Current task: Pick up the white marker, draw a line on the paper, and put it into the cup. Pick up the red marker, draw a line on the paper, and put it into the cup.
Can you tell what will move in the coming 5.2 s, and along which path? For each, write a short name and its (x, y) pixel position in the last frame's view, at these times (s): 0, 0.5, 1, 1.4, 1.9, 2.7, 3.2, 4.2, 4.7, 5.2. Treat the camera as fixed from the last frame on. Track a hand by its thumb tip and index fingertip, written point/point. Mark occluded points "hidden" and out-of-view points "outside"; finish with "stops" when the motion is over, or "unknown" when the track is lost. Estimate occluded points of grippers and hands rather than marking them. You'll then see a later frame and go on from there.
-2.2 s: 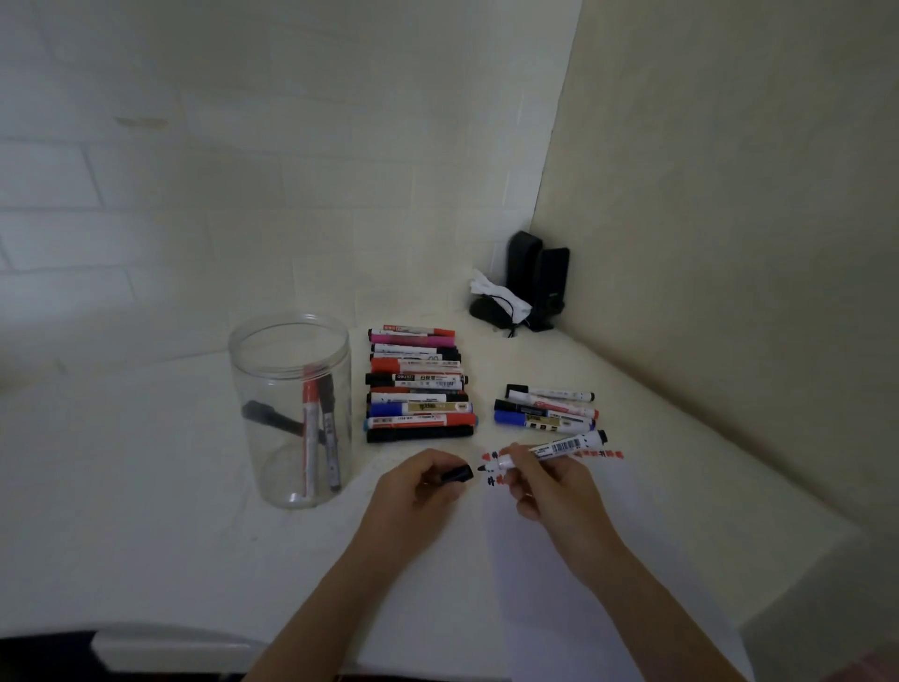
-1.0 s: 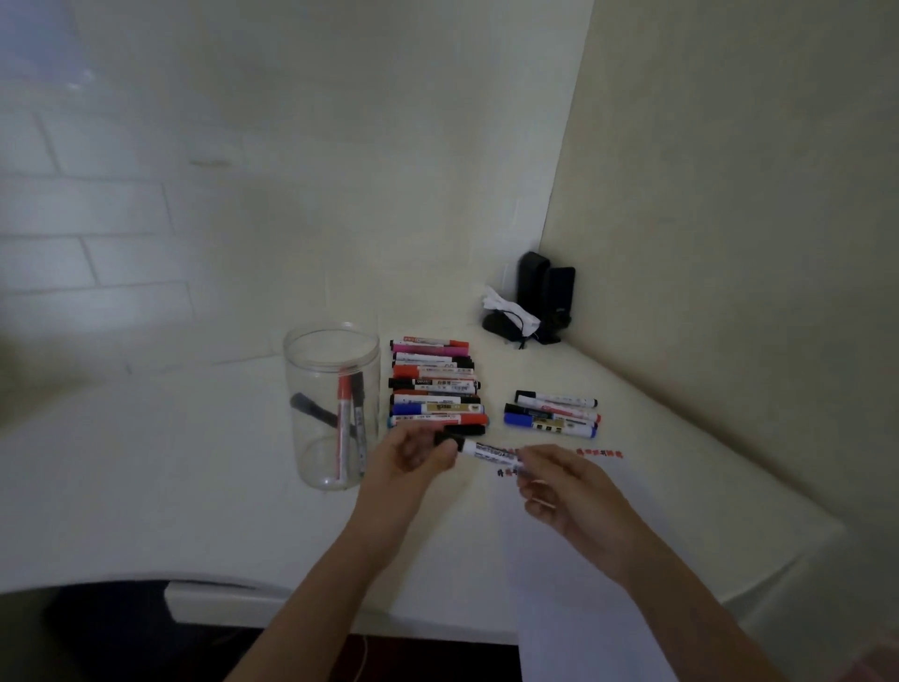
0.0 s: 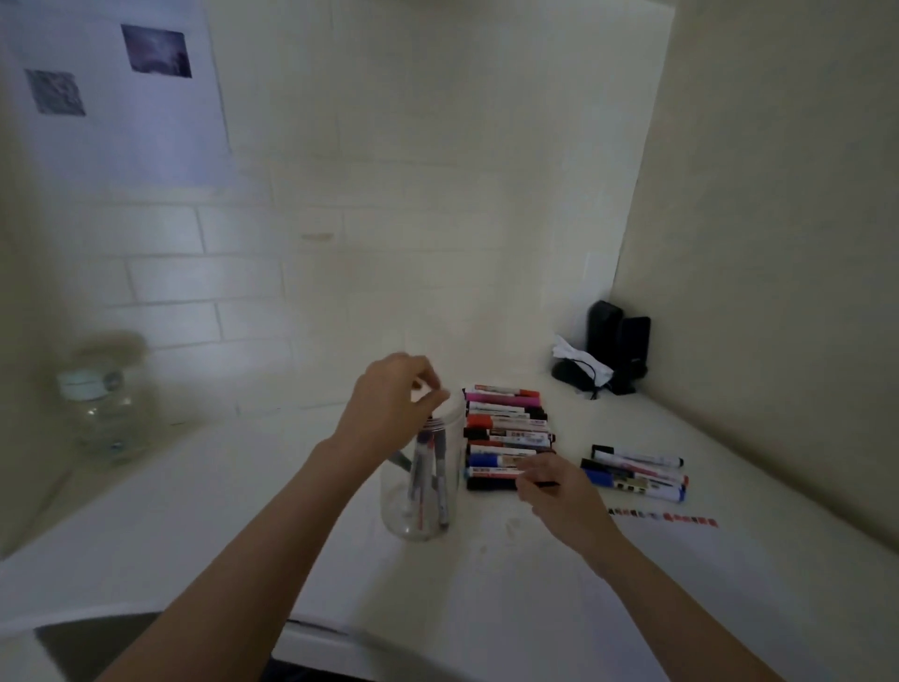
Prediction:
red marker: (508, 474) (508, 474) (514, 478) (615, 485) (645, 500) (601, 513) (645, 528) (660, 496) (649, 498) (652, 498)
left hand: (444, 385)/(435, 382) (506, 513)/(517, 491) (508, 517)/(515, 510) (560, 501)/(550, 471) (613, 508)/(609, 523) (573, 477)/(600, 488) (585, 494)/(594, 494) (615, 551)/(598, 513) stops
right hand: (518, 478)/(512, 465) (542, 485)/(534, 461) (519, 491)/(526, 477) (594, 491)/(594, 492) (614, 491)/(612, 519) (603, 509)/(590, 531) (634, 523)/(618, 491) (624, 507)/(632, 507) (619, 513)/(621, 517) (620, 515)/(624, 521)

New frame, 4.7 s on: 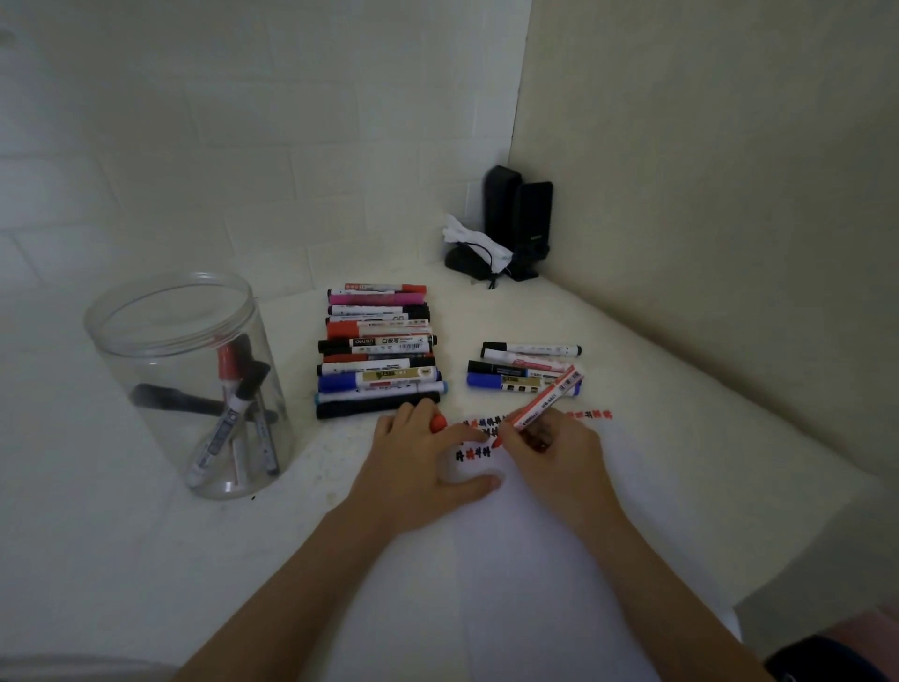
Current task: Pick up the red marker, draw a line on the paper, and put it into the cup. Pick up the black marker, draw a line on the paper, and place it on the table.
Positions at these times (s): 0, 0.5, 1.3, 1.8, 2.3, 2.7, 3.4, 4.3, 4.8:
red marker: (538, 404) (541, 402) (553, 402) (561, 402) (519, 454) (497, 450) (388, 417) (38, 239) (162, 345)
left hand: (498, 476)/(483, 430) (499, 478)/(484, 429) (491, 462)/(480, 423) (410, 417)/(424, 397) (389, 437)/(390, 424) (409, 444)/(408, 436) (355, 395)/(334, 373) outside (339, 347)/(331, 331)
right hand: (505, 424)/(507, 428) (506, 426)/(511, 431) (516, 414)/(519, 422) (531, 387)/(510, 402) (488, 436)/(478, 450) (460, 435)/(446, 448) (439, 444)/(440, 439) (370, 398)/(364, 387) (402, 413)/(392, 385)

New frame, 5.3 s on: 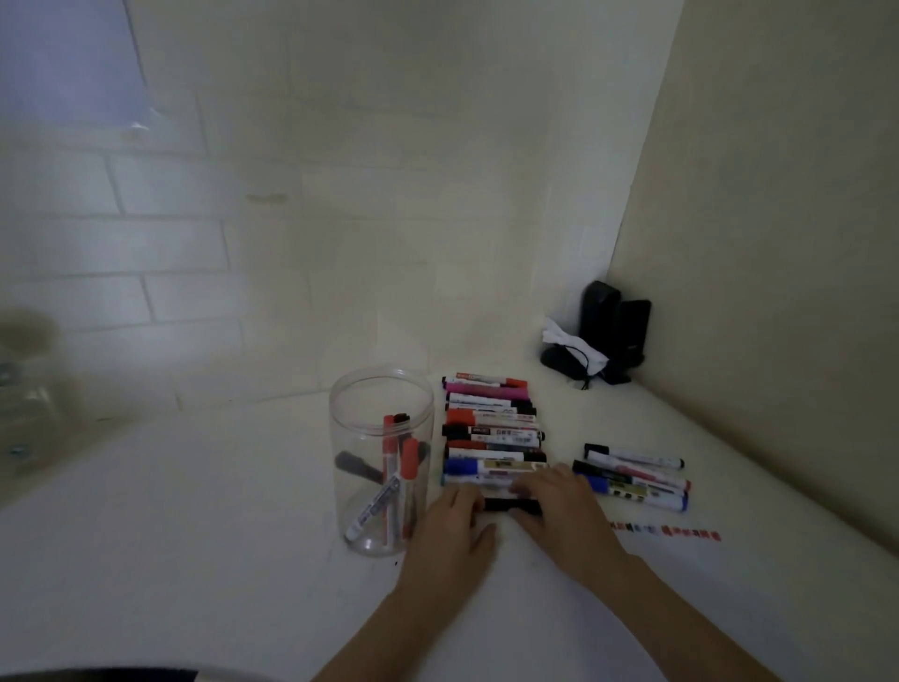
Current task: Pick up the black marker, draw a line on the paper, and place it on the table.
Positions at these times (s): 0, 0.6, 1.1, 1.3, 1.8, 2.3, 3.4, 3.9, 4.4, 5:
black marker: (499, 505) (612, 542) (678, 550) (713, 541) (683, 532) (670, 530) (670, 529) (667, 522) (636, 513) (591, 513)
left hand: (490, 516)/(487, 506) (572, 545)/(573, 537) (632, 582)/(619, 536) (624, 604)/(597, 525) (625, 586)/(596, 528) (625, 589)/(596, 532) (623, 584)/(596, 530) (536, 513)/(549, 491) (535, 521)/(546, 509) (537, 523)/(548, 512)
right hand: (509, 508)/(508, 487) (600, 525)/(601, 540) (650, 532)/(637, 540) (684, 524)/(667, 525) (632, 533)/(637, 532) (627, 535)/(628, 538) (626, 537)/(631, 539) (626, 522)/(630, 535) (604, 502)/(603, 512) (573, 506)/(570, 517)

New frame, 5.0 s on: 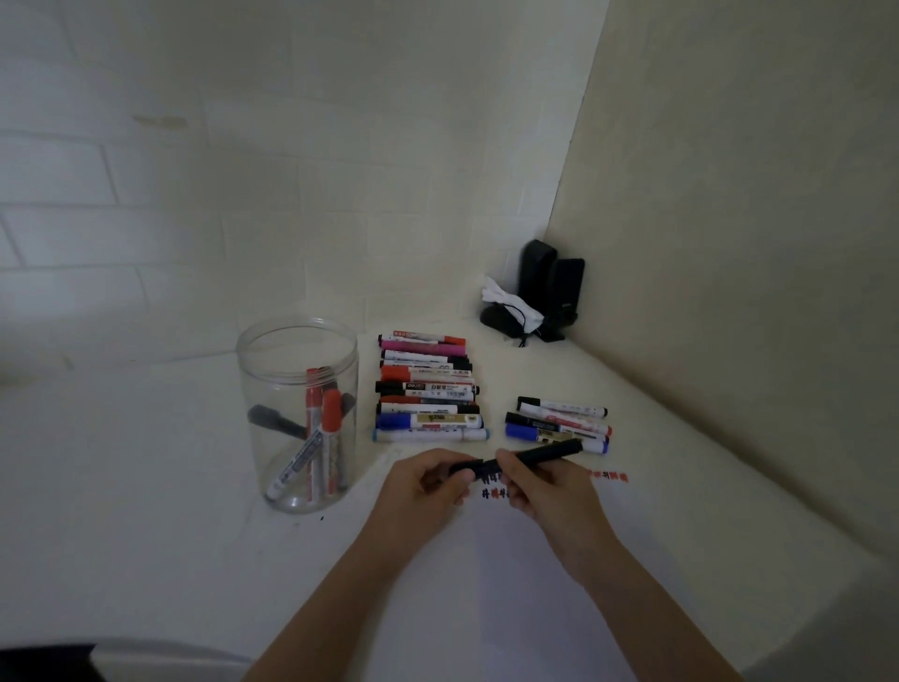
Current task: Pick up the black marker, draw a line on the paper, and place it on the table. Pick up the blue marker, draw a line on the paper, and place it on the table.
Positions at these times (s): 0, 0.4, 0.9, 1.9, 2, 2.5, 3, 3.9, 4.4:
black marker: (518, 458) (514, 477) (507, 470) (553, 448) stops
blue marker: (428, 420) (428, 420) (428, 420) (486, 423) (511, 460) (514, 482) (548, 473) (584, 465) (574, 465)
left hand: (467, 471)/(477, 460) (471, 480)/(480, 465) (473, 463)/(482, 441) (477, 429)/(480, 417) (500, 459)/(505, 452) (505, 491)/(502, 475) (513, 480)/(514, 480) (527, 508)/(513, 464) (527, 517)/(512, 473)
right hand: (501, 453)/(498, 463) (494, 466)/(485, 476) (518, 471)/(514, 482) (534, 437)/(528, 443) (534, 435)/(525, 456) (536, 462)/(531, 490) (532, 465)/(520, 484) (544, 466)/(549, 479) (537, 471)/(545, 483)

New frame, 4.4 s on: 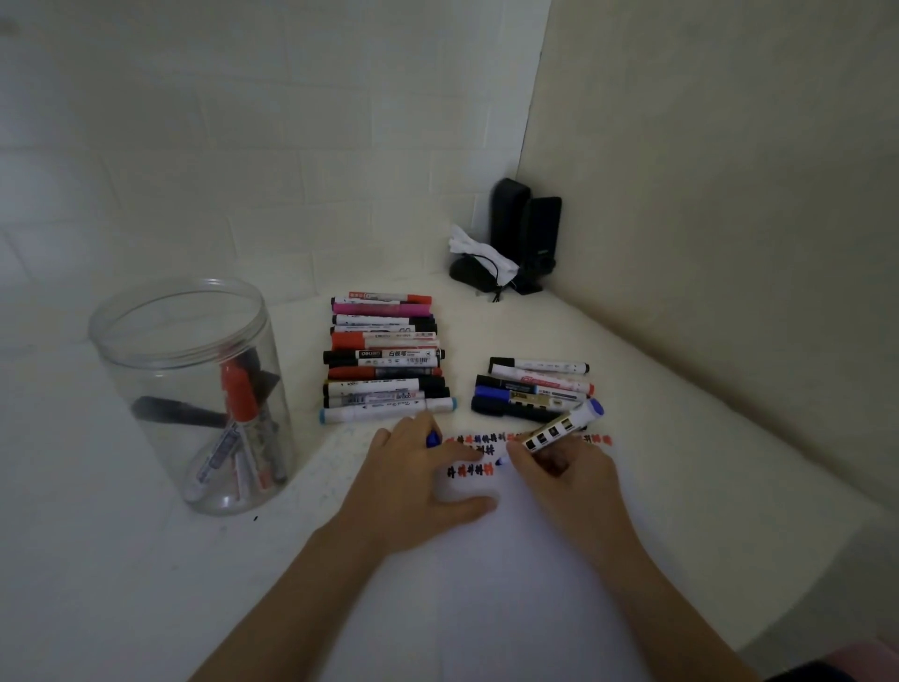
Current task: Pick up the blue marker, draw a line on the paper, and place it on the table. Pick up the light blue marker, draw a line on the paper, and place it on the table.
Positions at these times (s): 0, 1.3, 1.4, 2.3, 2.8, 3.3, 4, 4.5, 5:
blue marker: (551, 433) (552, 435) (557, 430) (503, 445) (469, 452) (462, 471) (522, 418) (526, 410) (526, 410)
white marker with light blue ends: (388, 411) (388, 411) (388, 411) (388, 411) (388, 411) (388, 411) (396, 407) (434, 382) (511, 455)
left hand: (496, 499)/(482, 447) (495, 496)/(483, 448) (477, 472)/(481, 436) (431, 463)/(445, 447) (422, 462)/(434, 441) (411, 450)/(409, 426) (377, 406)/(385, 377) (412, 402)/(416, 393) (466, 475)/(470, 481)
right hand: (508, 443)/(518, 457) (512, 445)/(522, 466) (518, 437)/(527, 464) (488, 430)/(480, 452) (446, 435)/(446, 458) (485, 468)/(476, 464) (531, 411)/(526, 389) (513, 411)/(512, 399) (464, 454)/(452, 473)

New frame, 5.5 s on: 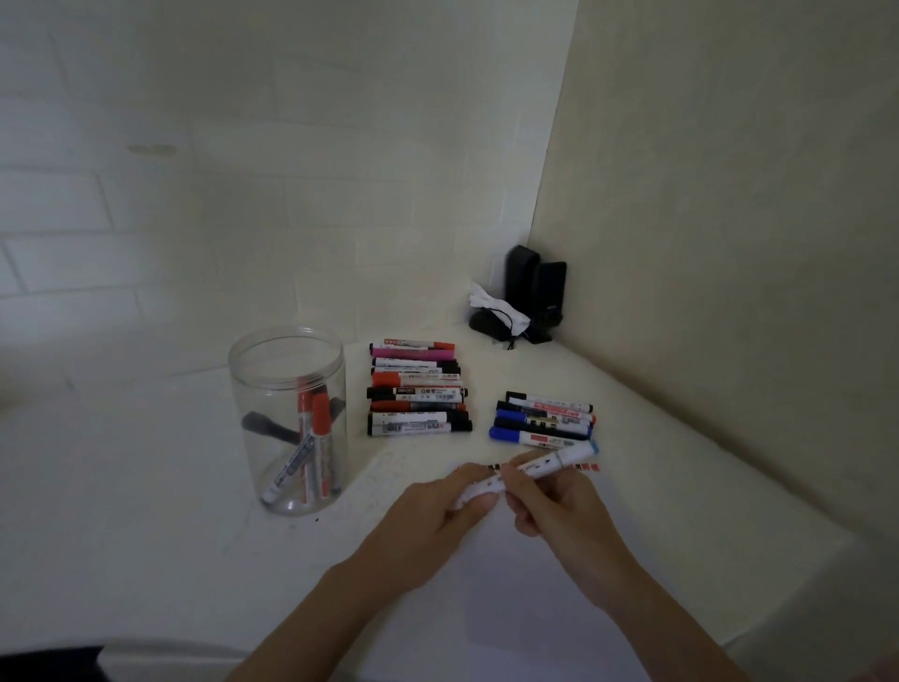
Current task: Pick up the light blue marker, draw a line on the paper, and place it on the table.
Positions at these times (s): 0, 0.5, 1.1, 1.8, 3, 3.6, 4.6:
white marker with light blue ends: (527, 474) (566, 449) (559, 458) (560, 460) (529, 455) (503, 454) (486, 436)
left hand: (496, 488)/(503, 467) (510, 510)/(498, 465) (504, 509)/(493, 465) (505, 510)/(493, 466) (463, 472)/(471, 460) (463, 473)/(470, 467) (461, 456)/(469, 475)
right hand: (504, 468)/(495, 478) (523, 452)/(527, 459) (514, 468)/(520, 475) (514, 470)/(520, 478) (498, 451)/(496, 462) (468, 456)/(467, 466) (488, 444)/(495, 434)

